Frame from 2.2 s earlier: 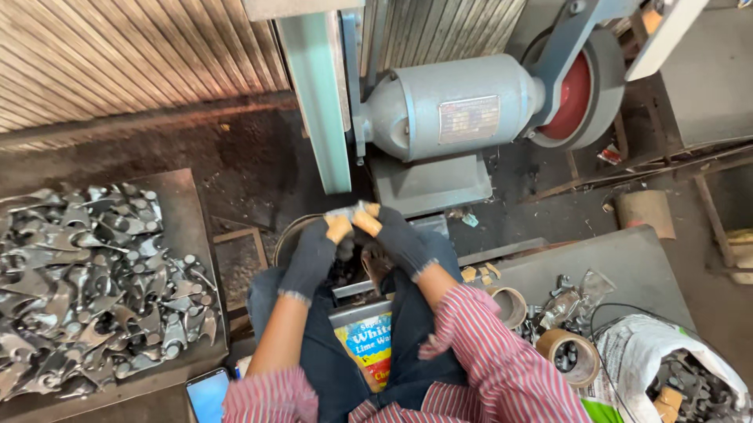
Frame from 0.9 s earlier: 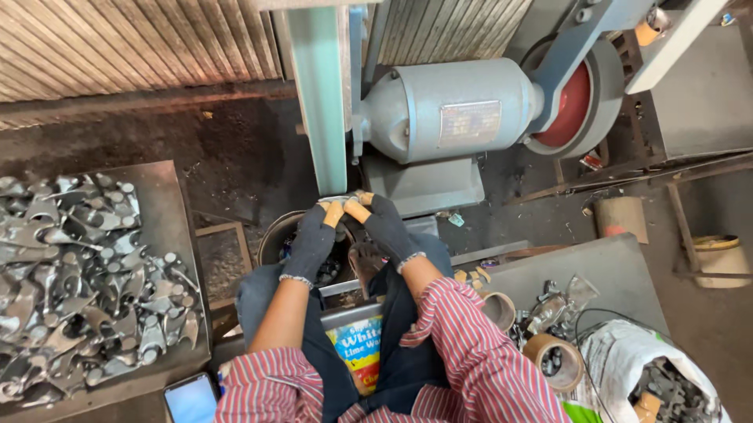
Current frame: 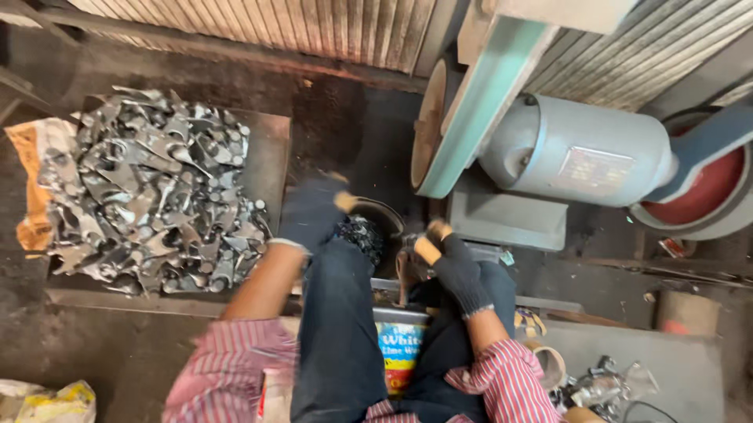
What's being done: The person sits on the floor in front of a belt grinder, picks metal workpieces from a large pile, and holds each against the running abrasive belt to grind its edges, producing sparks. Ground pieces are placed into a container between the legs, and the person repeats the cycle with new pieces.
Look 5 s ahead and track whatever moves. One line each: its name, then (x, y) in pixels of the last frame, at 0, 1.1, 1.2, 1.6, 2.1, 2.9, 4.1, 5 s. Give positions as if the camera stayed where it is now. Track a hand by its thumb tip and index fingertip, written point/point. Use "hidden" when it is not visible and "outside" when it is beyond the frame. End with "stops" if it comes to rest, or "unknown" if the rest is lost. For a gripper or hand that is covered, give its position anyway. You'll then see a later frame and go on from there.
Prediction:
forked metal workpiece: hidden (417, 241) (424, 216) (424, 209) (412, 241) (430, 212) hidden hidden
left hand: (348, 199)/(343, 199) (411, 246)/(411, 258) (414, 220)/(415, 231) (423, 211)/(419, 211) (421, 255)/(423, 237) (424, 215)/(419, 211) (262, 141)/(260, 133) (416, 240)/(414, 255)
right hand: (419, 245)/(432, 236) (430, 254)/(427, 238) (429, 221)/(417, 223) (431, 209)/(423, 221) (429, 240)/(423, 249) (438, 211)/(431, 212) (376, 294)/(384, 275) (426, 242)/(419, 235)

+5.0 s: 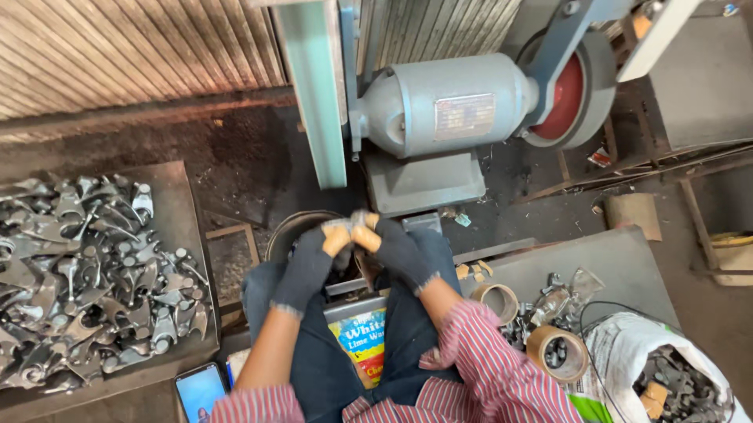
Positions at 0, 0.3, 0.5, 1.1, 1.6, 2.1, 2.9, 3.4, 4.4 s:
forked metal workpiece: (351, 222) (338, 201) (350, 201) (340, 236) (340, 199) (354, 201) hidden hidden hidden
forked metal workpiece: (142, 202) (142, 202) (142, 202) (142, 202) (142, 202) (142, 202) (261, 224) (332, 237) (346, 198)
left hand: (343, 232)/(348, 247) (335, 198)/(336, 199) (346, 202)/(345, 205) (343, 243)/(343, 233) (335, 204)/(339, 208) (354, 201)/(350, 200) (170, 182)/(163, 178) (337, 253)/(322, 231) (346, 205)/(343, 201)
right hand: (354, 231)/(348, 227) (344, 199)/(338, 205) (356, 202)/(351, 208) (358, 231)/(355, 240) (345, 199)/(342, 203) (363, 199)/(356, 202) (314, 299)/(315, 277) (336, 251)/(328, 236) (353, 197)/(353, 205)

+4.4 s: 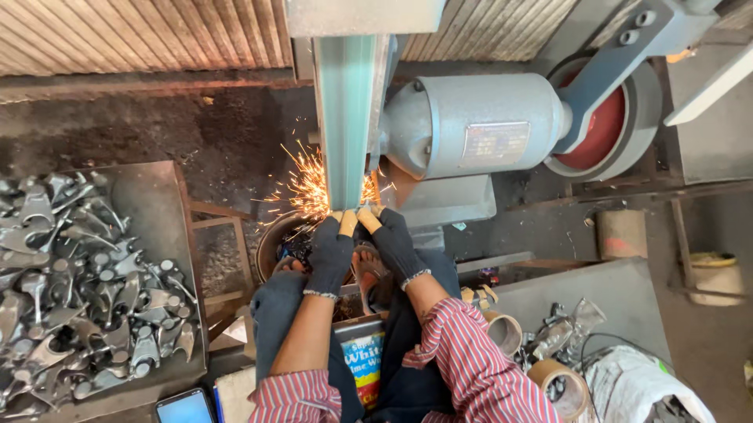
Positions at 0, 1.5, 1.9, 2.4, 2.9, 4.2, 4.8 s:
smartphone with lit screen: (185, 409) (185, 409) (185, 409) (199, 391) (164, 348) (146, 189) (146, 189)
left hand: (351, 217)/(348, 211) (356, 220)/(354, 213) (241, 332)/(200, 332) (236, 389)/(156, 399) (210, 339)/(107, 346) (160, 291)/(174, 296) (186, 288)/(188, 274)
right hand: (360, 209)/(358, 216) (370, 212)/(362, 214) (350, 266)/(353, 246) (336, 298)/(345, 280) (315, 304)/(333, 293) (314, 315)/(323, 294) (309, 314)/(315, 300)

